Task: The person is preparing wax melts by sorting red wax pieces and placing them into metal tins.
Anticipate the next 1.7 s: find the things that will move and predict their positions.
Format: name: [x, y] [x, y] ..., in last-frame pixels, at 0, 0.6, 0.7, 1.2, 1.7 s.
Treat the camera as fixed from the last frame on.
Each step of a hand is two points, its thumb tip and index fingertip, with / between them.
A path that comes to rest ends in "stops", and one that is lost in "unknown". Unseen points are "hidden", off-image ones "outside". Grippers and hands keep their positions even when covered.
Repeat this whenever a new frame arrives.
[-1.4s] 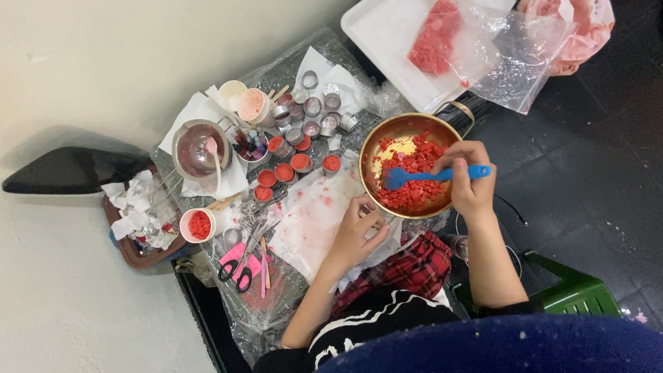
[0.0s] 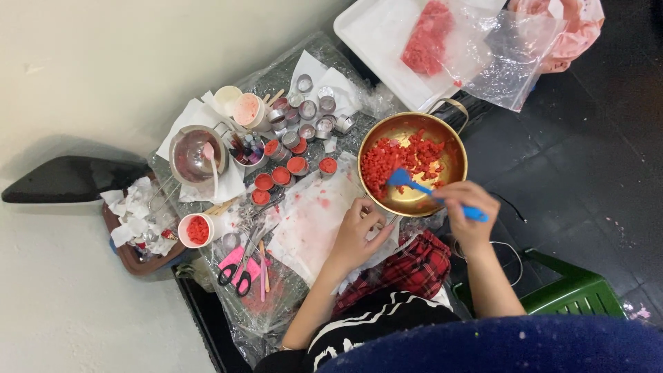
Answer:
blue silicone spatula: [433, 194] [486, 177] [465, 167] [480, 154] [484, 162]
loose chopped red wax pieces: [399, 161] [405, 170] stops
right hand: [450, 194]/[442, 194] [521, 168]/[505, 159] [486, 162]/[480, 154] [480, 172]/[487, 152] [479, 175]/[480, 156]

